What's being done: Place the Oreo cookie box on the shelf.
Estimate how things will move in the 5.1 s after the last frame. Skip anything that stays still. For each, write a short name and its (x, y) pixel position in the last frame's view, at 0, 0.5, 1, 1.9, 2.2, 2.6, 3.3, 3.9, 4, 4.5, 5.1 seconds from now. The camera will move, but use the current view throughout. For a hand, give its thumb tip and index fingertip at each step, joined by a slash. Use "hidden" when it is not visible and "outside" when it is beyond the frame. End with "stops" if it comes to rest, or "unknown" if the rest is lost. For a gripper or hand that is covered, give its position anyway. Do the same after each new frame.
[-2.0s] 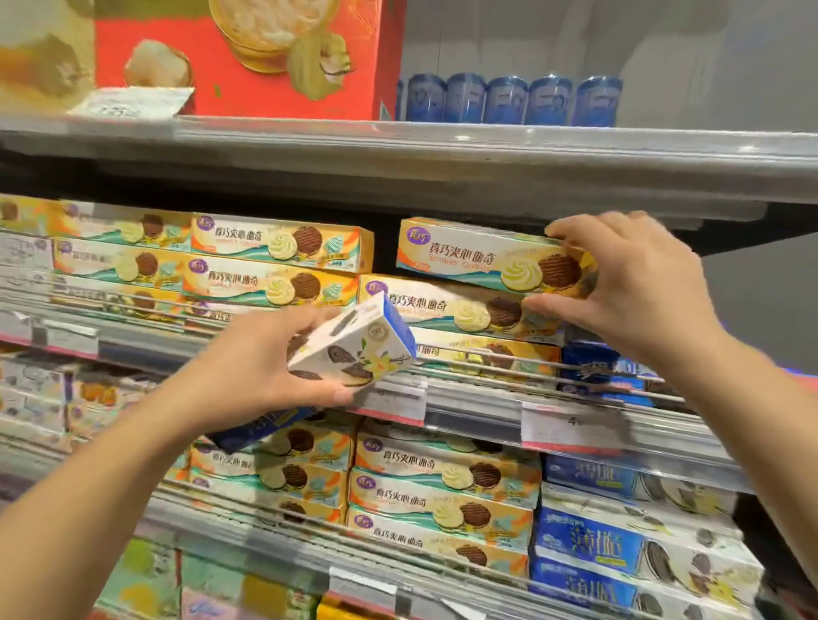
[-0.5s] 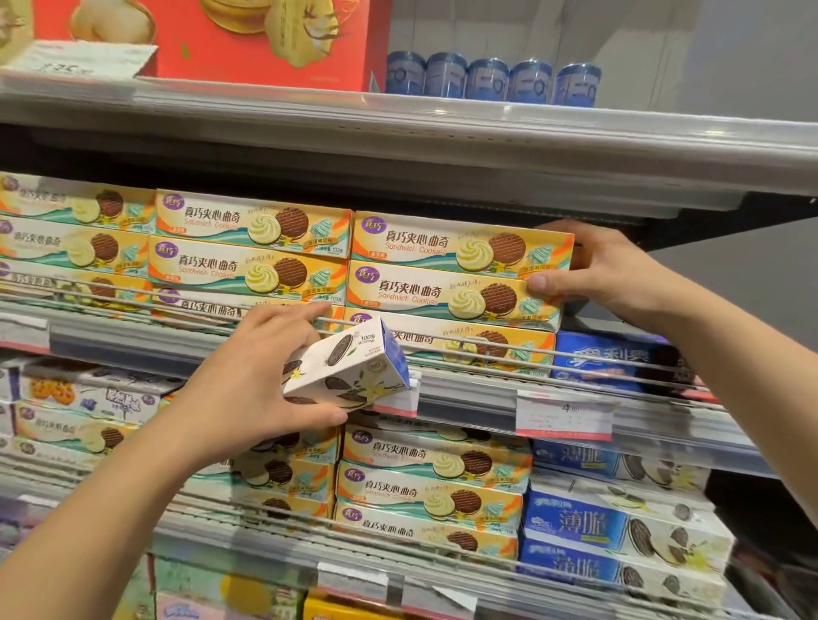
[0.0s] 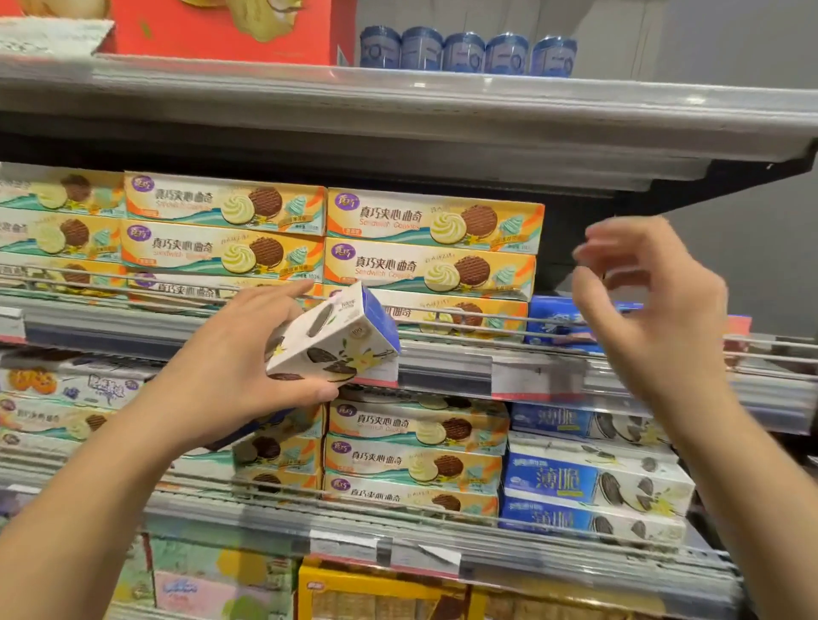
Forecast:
blue and white Oreo Thins box: (317, 350) (514, 520) (587, 530) (614, 442) (597, 441) (600, 442) (598, 443) (597, 443) (590, 442) (590, 443) (603, 435)
left hand: (334, 396)/(315, 345) (537, 596)/(525, 481) (512, 529)/(504, 506) (591, 483)/(544, 417) (583, 477)/(536, 416) (571, 507)/(528, 450) (579, 516)/(537, 456) (578, 503)/(527, 440) (573, 498)/(520, 440) (570, 510)/(521, 444) (480, 613)/(470, 557)
right hand: (576, 274)/(585, 240) (568, 567)/(590, 484) (716, 577)/(737, 526) (709, 492)/(734, 459) (688, 486)/(713, 446) (692, 492)/(711, 456) (691, 494)/(702, 457) (697, 495)/(702, 460) (694, 496)/(699, 461) (693, 507)/(705, 466) outside/(554, 554)

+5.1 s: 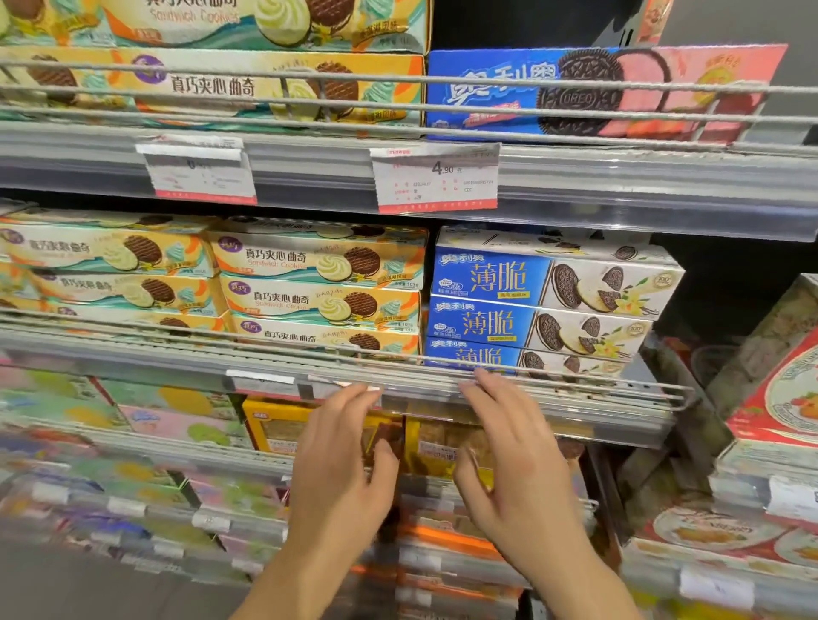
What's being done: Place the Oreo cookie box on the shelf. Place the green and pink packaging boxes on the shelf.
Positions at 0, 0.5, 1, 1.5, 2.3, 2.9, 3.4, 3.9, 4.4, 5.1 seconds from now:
green Oreo box: (166, 396) (166, 396) (166, 396) (166, 396) (166, 396) (166, 396) (166, 396) (175, 401) (163, 414) (110, 476)
left hand: (384, 438)/(380, 391) (210, 454)/(201, 405) (94, 409)/(77, 355) (83, 401)/(73, 341) (84, 421)/(79, 381) (29, 406)/(28, 346) (32, 410)/(42, 349) (30, 409)/(42, 350) (42, 413)/(42, 349) (12, 482)/(44, 423)
right hand: (468, 447)/(465, 387) (451, 446)/(460, 391) (421, 423)/(447, 382) (384, 426)/(425, 389) (164, 441)/(216, 393) (173, 421)/(224, 390) (188, 437)/(214, 399) (193, 407)/(212, 391) (161, 442)/(203, 408) (95, 489)/(164, 445)

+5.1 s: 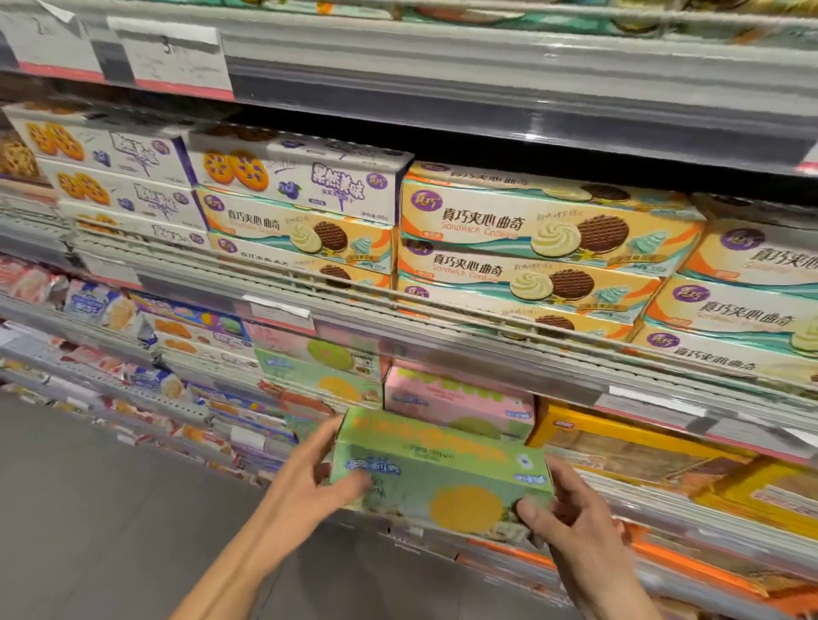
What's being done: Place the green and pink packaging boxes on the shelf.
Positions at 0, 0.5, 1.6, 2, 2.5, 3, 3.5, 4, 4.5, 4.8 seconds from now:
green Oreo box: (441, 479) (284, 426) (260, 412) (265, 427) (315, 433) (381, 436) (335, 440) (416, 507) (422, 503) (421, 496)
pink Oreo box: (313, 349) (313, 349) (302, 350) (338, 398) (402, 501) (403, 539) (516, 494) (494, 454) (490, 433) (493, 430)
left hand: (373, 482)/(370, 412) (227, 410)/(236, 368) (191, 395)/(223, 352) (181, 404)/(226, 362) (232, 399)/(271, 353) (307, 400)/(318, 357) (264, 417)/(299, 374) (365, 465)/(388, 408) (371, 469)/(396, 412) (370, 464)/(395, 399)
right hand: (519, 526)/(516, 461) (363, 432)/(381, 415) (348, 401)/(368, 403) (372, 435)/(415, 407) (418, 522)/(457, 482) (418, 564)/(445, 504) (579, 549)/(621, 507) (558, 510)/(578, 478) (552, 475)/(586, 437) (549, 471)/(579, 433)

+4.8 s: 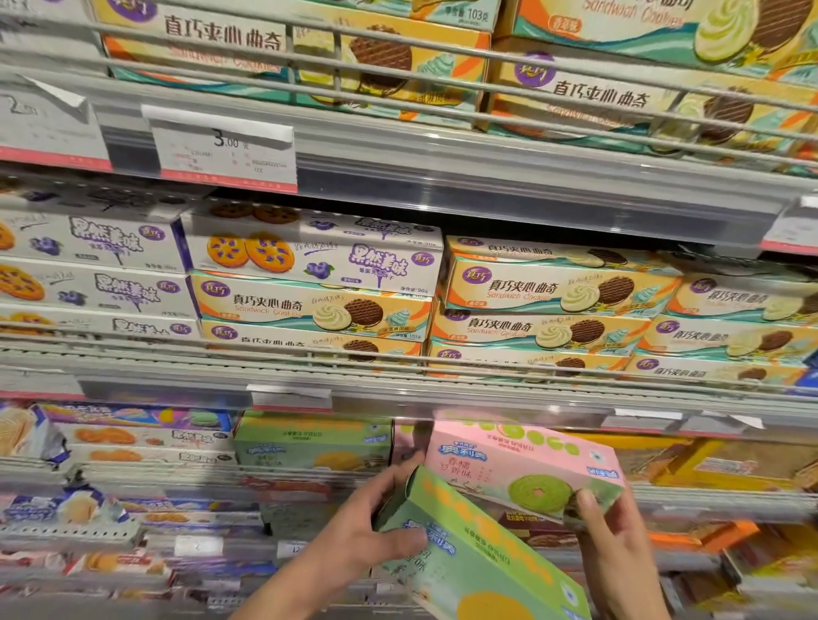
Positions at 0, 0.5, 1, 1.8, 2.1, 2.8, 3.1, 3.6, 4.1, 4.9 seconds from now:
green Oreo box: (479, 557) (478, 561) (452, 566) (372, 496) (411, 485) (464, 470) (461, 467) (453, 464) (417, 447) (359, 436)
pink Oreo box: (524, 470) (522, 477) (490, 481) (522, 586) (460, 597) (467, 569) (466, 568) (456, 554) (429, 516) (391, 499)
left hand: (434, 542)/(424, 462) (436, 546)/(422, 458) (407, 547)/(395, 464) (313, 492)/(312, 454) (351, 480)/(338, 441) (385, 450)/(381, 426) (353, 476)/(351, 450) (364, 475)/(353, 462) (336, 443)/(327, 421) (279, 474)/(264, 426)
right hand: (578, 495)/(588, 453) (544, 529)/(580, 466) (510, 531)/(544, 475) (569, 608)/(542, 533) outside/(482, 533) (496, 617)/(507, 529) (482, 606)/(503, 534) (473, 606)/(497, 522) (443, 552)/(462, 481) (390, 514)/(414, 459)

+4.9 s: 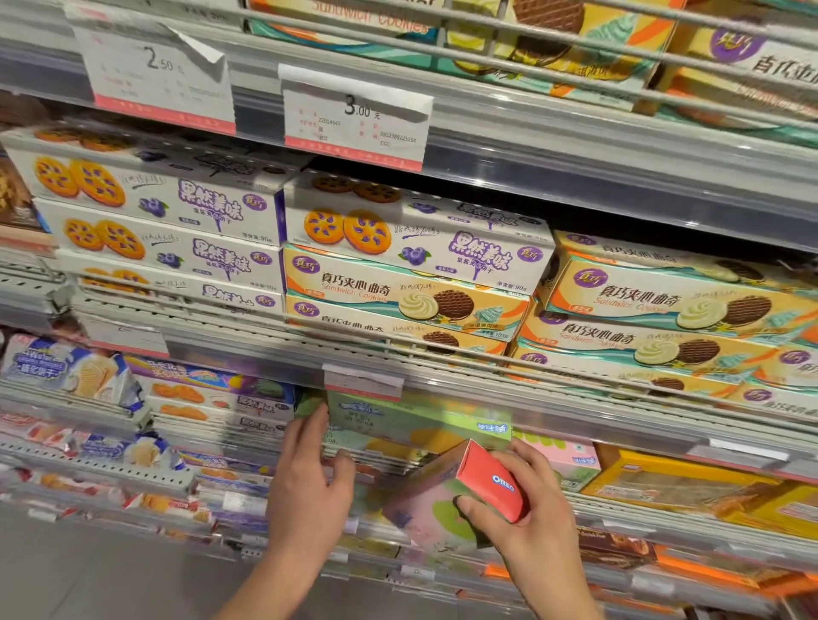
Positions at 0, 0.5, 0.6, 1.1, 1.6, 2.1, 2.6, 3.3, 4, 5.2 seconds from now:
green Oreo box: (419, 427) (388, 416) (381, 414) (370, 409) stops
pink Oreo box: (454, 499) (418, 501) (414, 498) (425, 504) (504, 505) (568, 498) (576, 490) (535, 450) (534, 441) (514, 436)
left hand: (339, 454)/(327, 405) (325, 444)/(301, 394) (327, 444)/(300, 395) (332, 458)/(323, 407) (422, 496)/(432, 491) (496, 485)/(498, 435) (485, 499)/(475, 437) (478, 502)/(455, 440) (494, 491)/(474, 413) (449, 484)/(458, 440)
right hand: (453, 513)/(479, 460) (418, 512)/(438, 447) (412, 510)/(431, 447) (427, 519)/(444, 460) (571, 532)/(576, 490) (620, 571)/(657, 538) (639, 547)/(668, 512) (611, 481)/(634, 471) (606, 474)/(627, 445) (600, 494)/(615, 457)

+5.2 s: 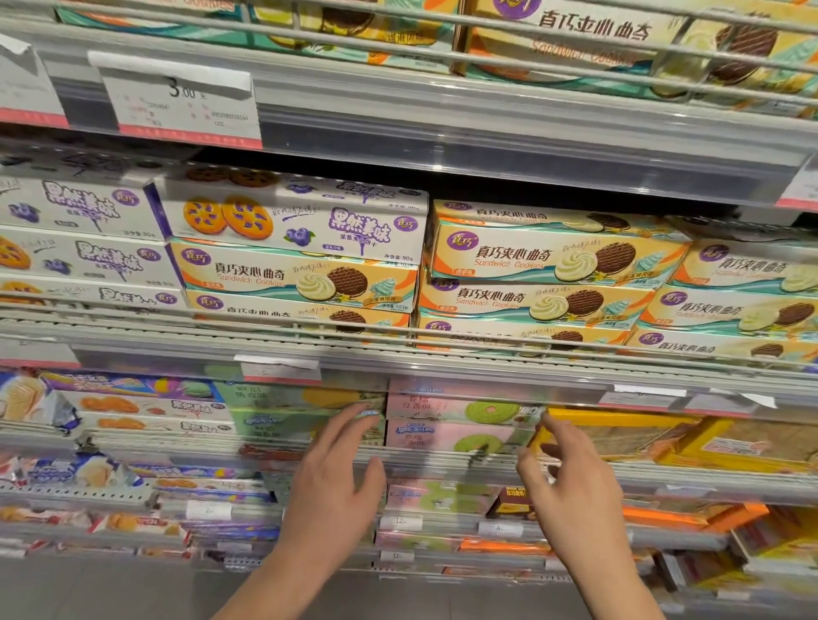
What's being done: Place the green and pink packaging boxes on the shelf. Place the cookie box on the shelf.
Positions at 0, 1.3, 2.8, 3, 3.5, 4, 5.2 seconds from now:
white and purple blueberry cookie box: (291, 215) (291, 215) (130, 173) (93, 18) outside outside outside
left hand: (377, 458)/(384, 415) (188, 380)/(161, 308) outside outside outside unknown
right hand: (521, 449)/(538, 414) (332, 342)/(341, 296) (200, 254)/(210, 118) (147, 154)/outside (23, 40)/outside outside outside

